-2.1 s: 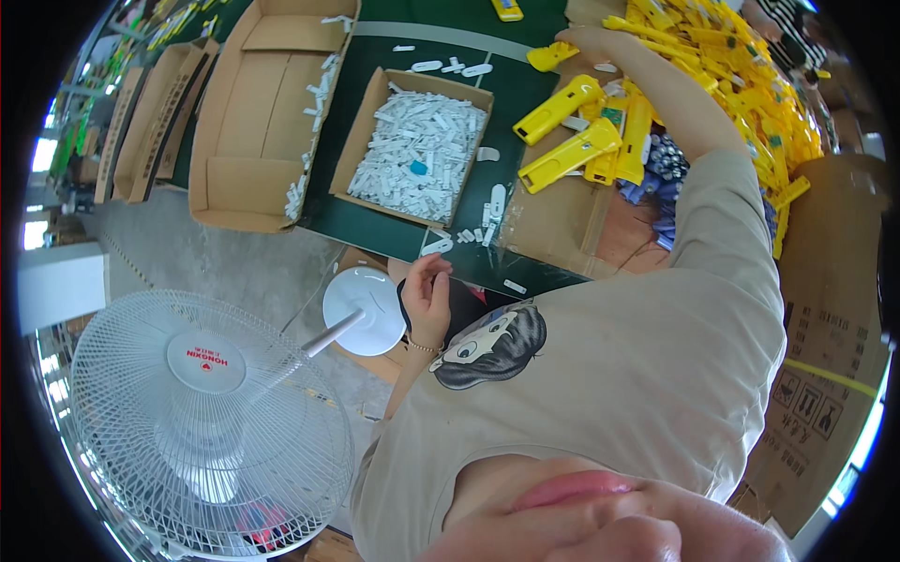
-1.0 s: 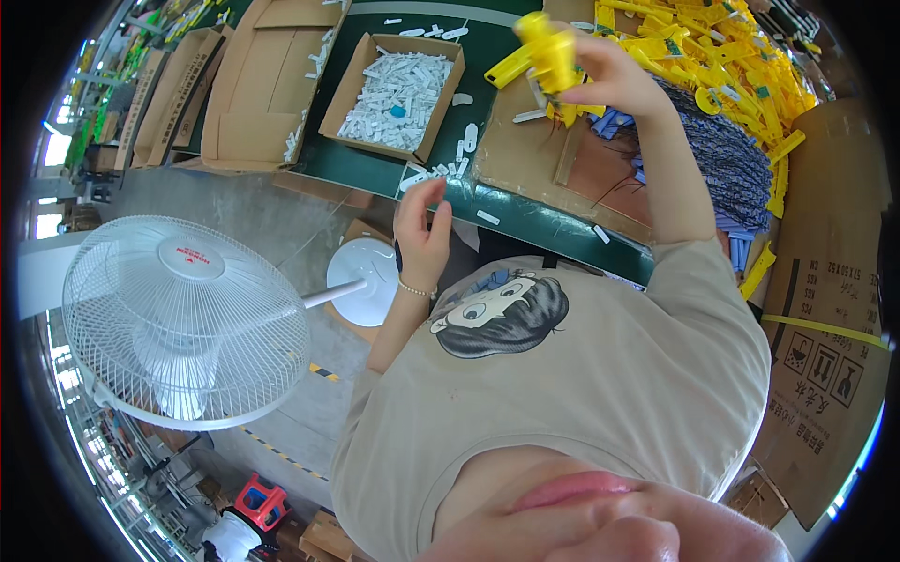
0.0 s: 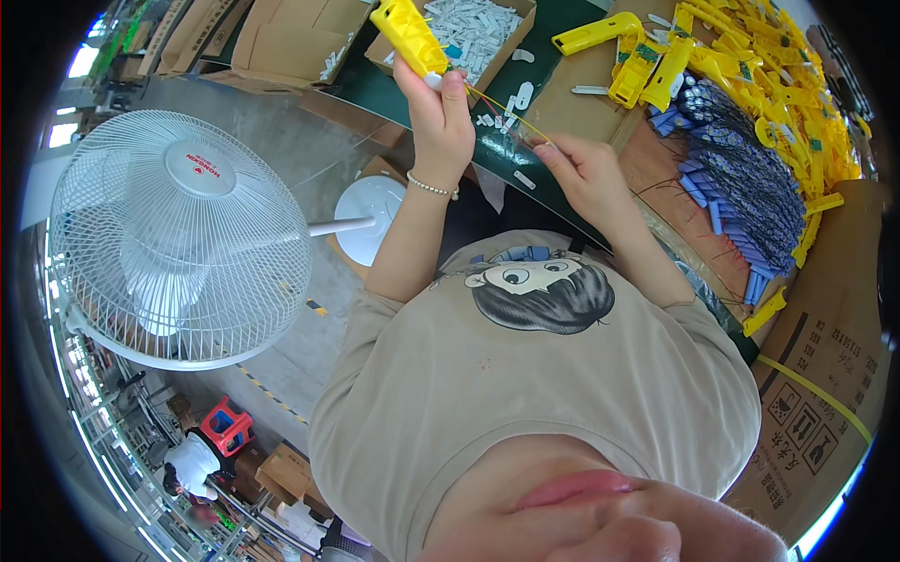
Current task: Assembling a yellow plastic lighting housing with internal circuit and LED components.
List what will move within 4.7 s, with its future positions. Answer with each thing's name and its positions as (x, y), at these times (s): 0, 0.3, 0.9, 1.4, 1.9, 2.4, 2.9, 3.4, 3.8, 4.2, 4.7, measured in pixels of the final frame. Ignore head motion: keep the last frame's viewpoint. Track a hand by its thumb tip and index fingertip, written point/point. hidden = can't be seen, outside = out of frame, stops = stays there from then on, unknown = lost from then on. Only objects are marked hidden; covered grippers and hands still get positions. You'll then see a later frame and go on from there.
yellow lamp housing with wired LED: (418, 45) (464, 65) (547, 105) (548, 114) (532, 162) (531, 178) (552, 179) (518, 96) (501, 99) (505, 106) (512, 118)
left hand: (454, 74)/(411, 41) (473, 84)/(465, 55) (540, 142)/(540, 105) (554, 153)/(544, 101) (522, 138)/(515, 120) (542, 165)/(519, 88) unknown
right hand: (537, 157)/(532, 142) (602, 110)/(603, 85) (583, 84)/(573, 80) (561, 102)/(569, 68) (562, 125)/(539, 92) (551, 128)/(518, 99) (592, 154)/(557, 95) (551, 93)/(564, 59) (521, 147)/(532, 148) (594, 123)/(597, 112) (667, 138)/(664, 130)

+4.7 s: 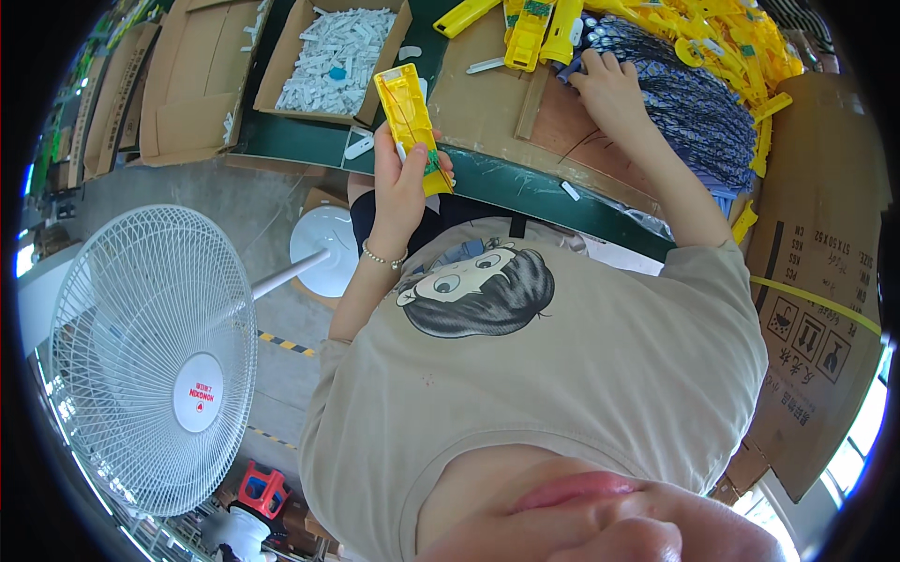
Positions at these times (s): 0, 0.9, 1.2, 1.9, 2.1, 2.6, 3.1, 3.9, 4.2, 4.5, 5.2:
yellow lamp housing with wired LED: (412, 126) (406, 101) (416, 94) (406, 128) (387, 155) (351, 190) (323, 197) (389, 143) (392, 141) (394, 142) hidden
blue cylindrical battery with wires: hidden (474, 41) (434, 88) (405, 123) (394, 159) (346, 180) (316, 188) (390, 132) (393, 129) (397, 129) hidden
left hand: (422, 147)/(414, 115) (423, 112)/(405, 89) (435, 124)/(417, 88) (427, 151)/(402, 117) (410, 187)/(391, 144) (362, 198)/(352, 178) (333, 198)/(328, 186) (409, 151)/(394, 136) (412, 150)/(397, 136) (411, 153)/(399, 134) (366, 190)/(370, 156)
right hand: (586, 88)/(580, 81) (479, 31)/(481, 11) (438, 79)/(435, 56) (411, 113)/(405, 92) (389, 138)/(387, 121) (329, 105)/(326, 95) (313, 71)/(316, 65) (386, 95)/(383, 87) (390, 95)/(388, 86) (389, 89)/(393, 78) outside

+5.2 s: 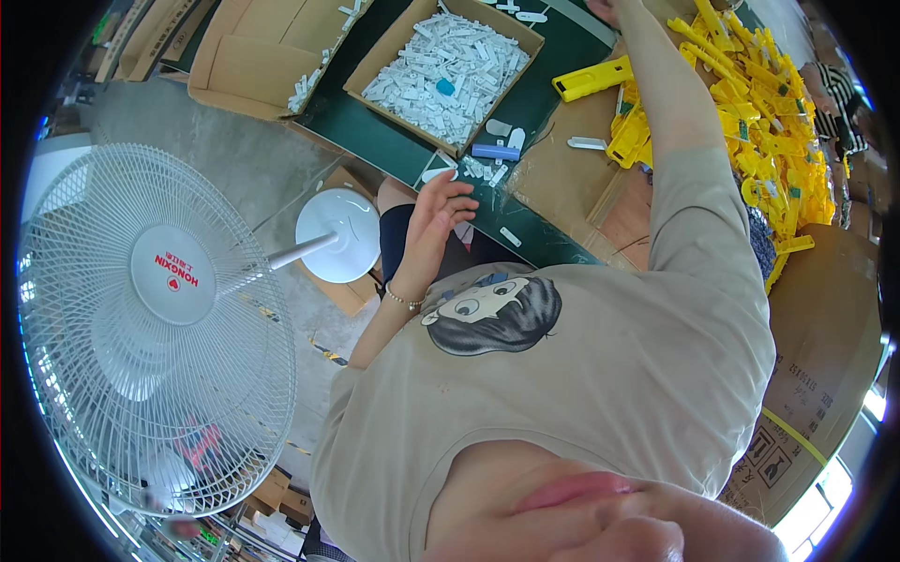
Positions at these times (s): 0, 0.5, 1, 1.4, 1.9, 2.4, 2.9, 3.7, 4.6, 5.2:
yellow lamp housing with wired LED: (593, 79) (600, 82) (550, 185) (517, 155) (441, 125) (483, 197) (482, 186) (528, 227) (549, 239) (522, 273)
yellow lamp housing with wired LED: hidden hidden hidden (564, 112) (619, 70) (603, 100) stops
left hand: (445, 209)/(452, 172) (483, 219)/(489, 182) (534, 183)/(545, 146) (483, 101)/(500, 64) (373, 82)/outside (459, 122)/(431, 37) (475, 155)/(473, 110) (509, 205)/(510, 156) (536, 238)/(535, 186) (504, 231)/(506, 203)
right hand: outside (618, 90)/(601, 58) (563, 190)/(519, 141) (524, 195)/(515, 119) (610, 95)/(625, 73) (534, 237)/(490, 196) (606, 167)/(604, 141) (551, 204)/(551, 157) (554, 163)/(572, 127) (529, 223)/(517, 173)

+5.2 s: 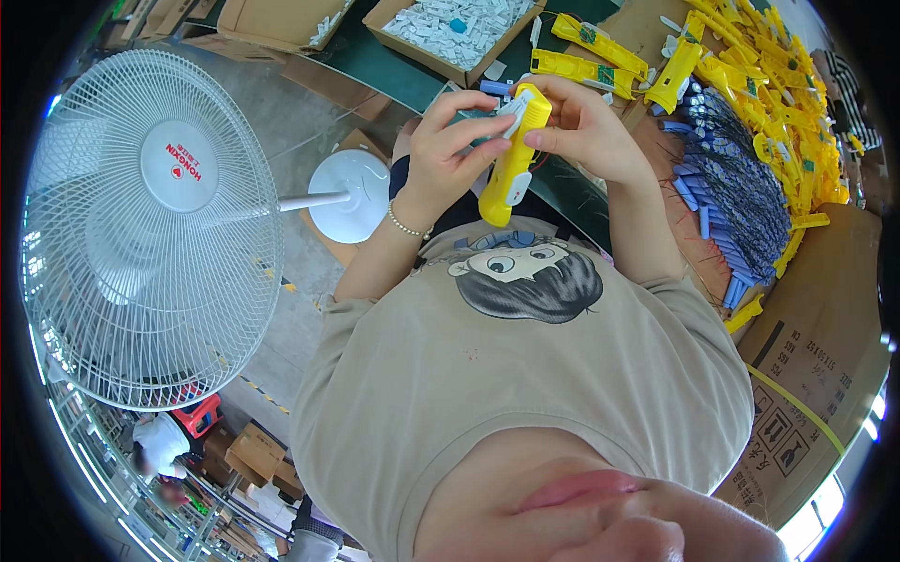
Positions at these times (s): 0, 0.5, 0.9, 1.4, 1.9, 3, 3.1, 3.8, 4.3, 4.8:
yellow lamp housing with wired LED: (513, 155) (507, 117) (468, 97) (447, 111) (444, 114) (474, 111) (474, 110) (431, 141) (405, 136) (418, 39)
blue cylindrical battery with wires: (495, 87) (495, 87) (495, 87) (501, 82) (540, 44) (483, 112) (484, 112) (426, 125) (403, 123) (413, 29)
small white plastic clip: hidden hidden hidden hidden hidden hidden hidden hidden (454, 2) (462, 32)
left hand: (504, 155)/(505, 124) (517, 160)/(500, 95) (474, 119)/(473, 90) (457, 121)/(452, 98) (454, 132)/(448, 100) (481, 139)/(471, 95) (482, 141)/(473, 96) (439, 143)/(439, 124) (420, 139)/(415, 120) (459, 39)/(427, 22)
right hand: (527, 138)/(514, 96) (513, 106)/(520, 68) (483, 134)/(495, 133) (502, 92)/(504, 82) (547, 61)/(539, 45) (484, 111)/(489, 90) (486, 110)/(489, 89) outside (458, 6)/(466, 6) (469, 39)/(469, 32)

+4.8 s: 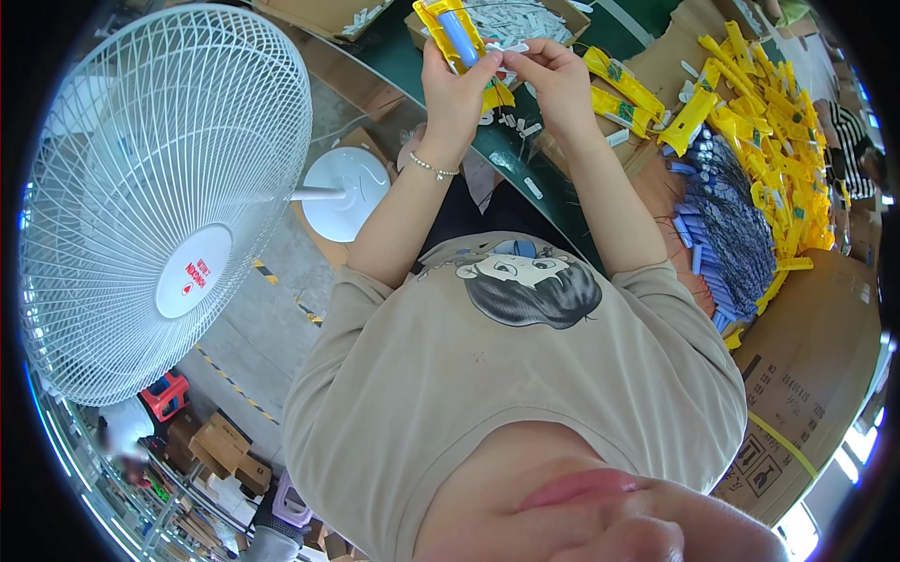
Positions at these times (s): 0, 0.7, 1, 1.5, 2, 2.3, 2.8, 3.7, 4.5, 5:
yellow lamp housing with wired LED: (463, 49) (491, 51) (525, 67) (546, 92) (560, 107) outside outside hidden hidden hidden
yellow lamp housing with wired LED: (624, 81) (624, 81) (624, 81) (624, 81) (624, 81) (624, 81) (624, 81) (572, 69) (532, 83) (566, 126)
blue cylindrical battery with wires: (458, 38) (497, 36) (534, 56) (554, 71) (570, 93) hidden hidden hidden hidden hidden
small white plastic clip: (503, 51) (569, 20) (538, 22) (556, 35) hidden hidden hidden hidden hidden hidden
left hand: (502, 57)/(472, 33) (515, 64)/(499, 51) (539, 80)/(528, 67) (556, 92)/(556, 78) (537, 130)/(542, 108) (542, 181)/(550, 147) (540, 180)/(555, 159) (548, 78)/(599, 75) (514, 116)/(530, 90) (554, 168)/(567, 135)
right hand: (510, 59)/(510, 52) (577, 31)/(578, 41) (550, 31)/(548, 44) (563, 39)/(559, 50) (587, 54)/(570, 49) outside (644, 53)/(648, 47) (628, 87)/(615, 28) (645, 151)/(616, 138) (603, 101)/(601, 106)

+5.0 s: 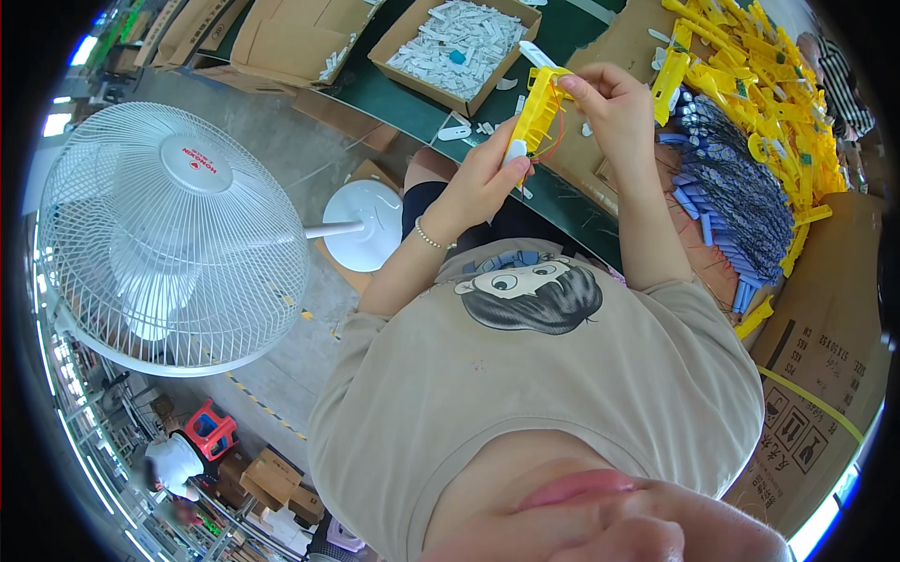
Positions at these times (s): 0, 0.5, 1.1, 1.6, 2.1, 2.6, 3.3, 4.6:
yellow lamp housing with wired LED: (536, 119) (537, 184) (520, 167) (486, 121) (515, 136) (513, 157) (510, 135) (412, 161)
blue cylindrical battery with wires: hidden hidden hidden hidden hidden hidden (526, 142) (411, 150)
left hand: (528, 161)/(537, 127) (498, 139)/(501, 118) (525, 169)/(508, 118) (495, 151)/(489, 115) (519, 157)/(524, 129) (516, 170)/(523, 139) (515, 172)/(507, 120) (426, 166)/(417, 145)
right hand: (559, 85)/(562, 91) (543, 157)/(526, 113) (522, 143)/(507, 100) (512, 143)/(519, 141) (564, 166)/(567, 160) (668, 142)/(670, 139) (531, 138)/(537, 123) (429, 40)/(433, 35)

